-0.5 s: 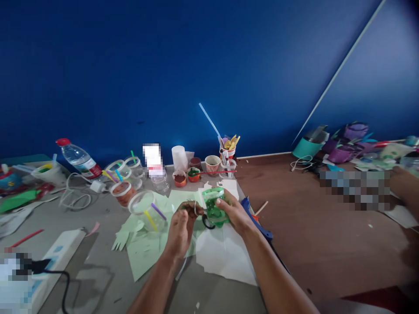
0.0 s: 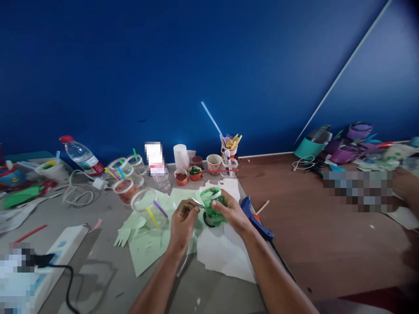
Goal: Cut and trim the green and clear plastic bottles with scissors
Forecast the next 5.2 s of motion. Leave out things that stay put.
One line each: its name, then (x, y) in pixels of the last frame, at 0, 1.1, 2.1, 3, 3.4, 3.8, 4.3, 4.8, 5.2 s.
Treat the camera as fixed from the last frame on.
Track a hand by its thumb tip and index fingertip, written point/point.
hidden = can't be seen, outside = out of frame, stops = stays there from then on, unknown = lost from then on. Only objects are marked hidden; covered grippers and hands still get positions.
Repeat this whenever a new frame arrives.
green plastic bottle section: (212, 206) (213, 205) (214, 205) (221, 200) (221, 201) (220, 200) (215, 203) stops
left hand: (199, 206)/(196, 208) (198, 205)/(197, 209) (203, 210)/(202, 213) (207, 235)/(211, 235) (214, 245)/(226, 244) (206, 221)/(209, 219) (192, 204)/(199, 207) (190, 201)/(198, 210) (198, 204)/(199, 202)
right hand: (211, 200)/(209, 194) (212, 200)/(210, 193) (213, 198)/(212, 194) (224, 189)/(221, 190) (223, 191)/(221, 190) (222, 191)/(219, 192) (215, 196)/(212, 192) stops

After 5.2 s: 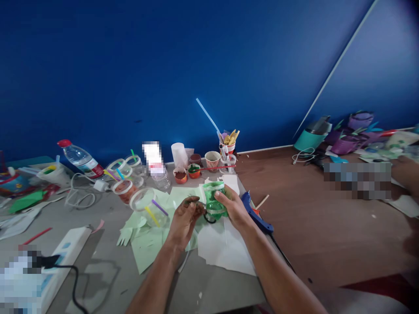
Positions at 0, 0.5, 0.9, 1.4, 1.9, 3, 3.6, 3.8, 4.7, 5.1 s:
green plastic bottle section: (214, 200) (214, 200) (213, 201) (210, 200) (205, 200) (208, 202) (211, 201) stops
left hand: (195, 201)/(197, 200) (178, 194)/(187, 204) (187, 199)/(193, 198) (192, 202)/(190, 199) (195, 204)/(194, 205) (190, 201)/(191, 199) (191, 202)/(188, 197) (191, 202)/(189, 198) (195, 207)/(192, 201) (194, 203)/(193, 207)
right hand: (214, 191)/(211, 189) (214, 191)/(212, 191) (213, 191)/(212, 192) (205, 198)/(207, 188) (201, 205)/(204, 188) (207, 196)/(205, 194) (209, 195)/(208, 193) stops

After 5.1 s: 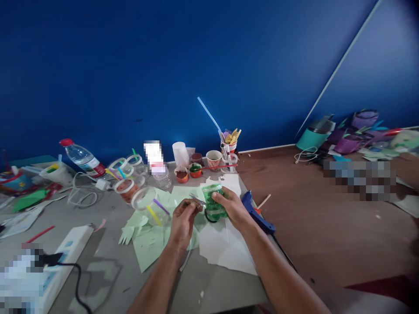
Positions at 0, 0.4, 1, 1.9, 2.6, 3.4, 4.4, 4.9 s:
green plastic bottle section: (213, 201) (213, 201) (214, 201) (214, 201) (214, 201) (209, 202) (204, 202) (188, 194)
left hand: (196, 202)/(195, 207) (190, 199)/(192, 206) (188, 197)/(188, 199) (188, 197)/(192, 196) (194, 201)/(192, 198) (191, 199)/(192, 198) (205, 205)/(204, 195) (187, 198)/(186, 192)
right hand: (212, 192)/(210, 192) (212, 193)/(210, 192) (212, 192)/(210, 192) (213, 191)/(211, 192) (213, 192)/(211, 194) (210, 195)/(210, 182) (212, 191)/(210, 182) (213, 210)/(210, 203)

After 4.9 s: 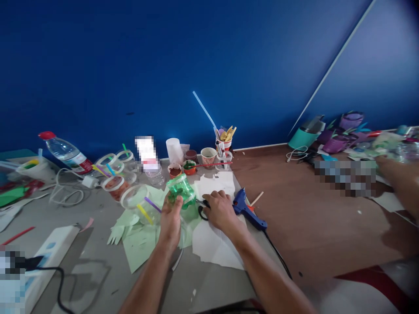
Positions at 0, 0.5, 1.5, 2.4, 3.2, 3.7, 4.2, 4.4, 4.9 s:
green plastic bottle section: (181, 192) (181, 192) (179, 192) (168, 191) (167, 191) (167, 191) (178, 192) (181, 192) (185, 193)
black-handled scissors: (203, 206) (203, 202) (204, 200) (198, 208) (197, 212) (196, 212) (207, 196) (205, 196) (202, 202)
left hand: (180, 196)/(180, 190) (177, 194)/(180, 193) (170, 192)/(178, 191) (168, 193)/(170, 192) unknown
right hand: (206, 208)/(203, 201) (208, 206)/(204, 197) (220, 202)/(204, 204) (206, 212)/(199, 215) (196, 223)/(197, 218) (195, 224)/(195, 222) (204, 201)/(205, 195) (205, 206)/(207, 194) (207, 207)/(207, 207)

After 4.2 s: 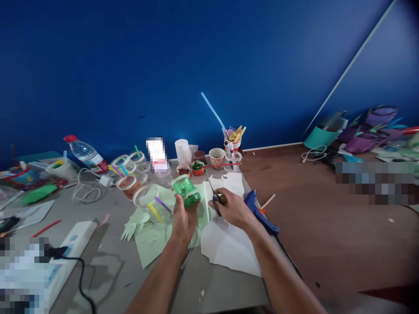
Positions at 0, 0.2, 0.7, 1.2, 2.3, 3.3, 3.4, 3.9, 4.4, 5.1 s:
green plastic bottle section: (187, 192) (189, 192) (194, 193) hidden (207, 201) (213, 195) (213, 196) (212, 197) (216, 194) (213, 196)
black-handled scissors: (215, 196) (213, 197) (210, 202) (209, 214) stops
left hand: (177, 192)/(188, 190) (180, 193)/(189, 189) (186, 194)/(194, 192) unknown
right hand: (212, 202)/(213, 196) (213, 206)/(216, 194) (215, 208)/(215, 207) (213, 210)/(211, 211) (208, 195)/(205, 196) (212, 192)/(217, 198) (211, 193)/(216, 198) (213, 195)/(217, 200) (217, 190)/(219, 194) (212, 195)/(218, 200)

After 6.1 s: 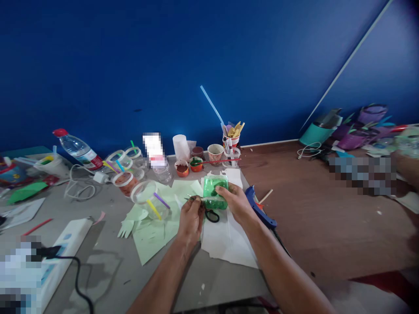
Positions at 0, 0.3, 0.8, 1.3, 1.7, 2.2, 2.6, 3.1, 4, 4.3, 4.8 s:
green plastic bottle section: (215, 192) (217, 189) (218, 191) (213, 195) (215, 192) (216, 191) (210, 190) (214, 193) (223, 191) (223, 192) (205, 188)
left hand: (204, 195)/(201, 201) (197, 194)/(200, 193) (204, 202)/(207, 198) (200, 204)/(202, 207) (203, 198)/(203, 201) (204, 198)/(202, 192) (199, 200)/(200, 200) (203, 198)/(204, 197) (199, 203)/(194, 200) (194, 202)/(192, 201) (195, 199)/(195, 200)
right hand: (216, 187)/(216, 190) (220, 184)/(218, 188) (217, 184)/(216, 190) (213, 191)/(213, 195) (216, 185)/(213, 189) (217, 184)/(215, 188) (212, 188)/(207, 182) (209, 191)/(214, 183) (228, 184)/(214, 188) (232, 184)/(210, 185) (212, 185)/(212, 182)

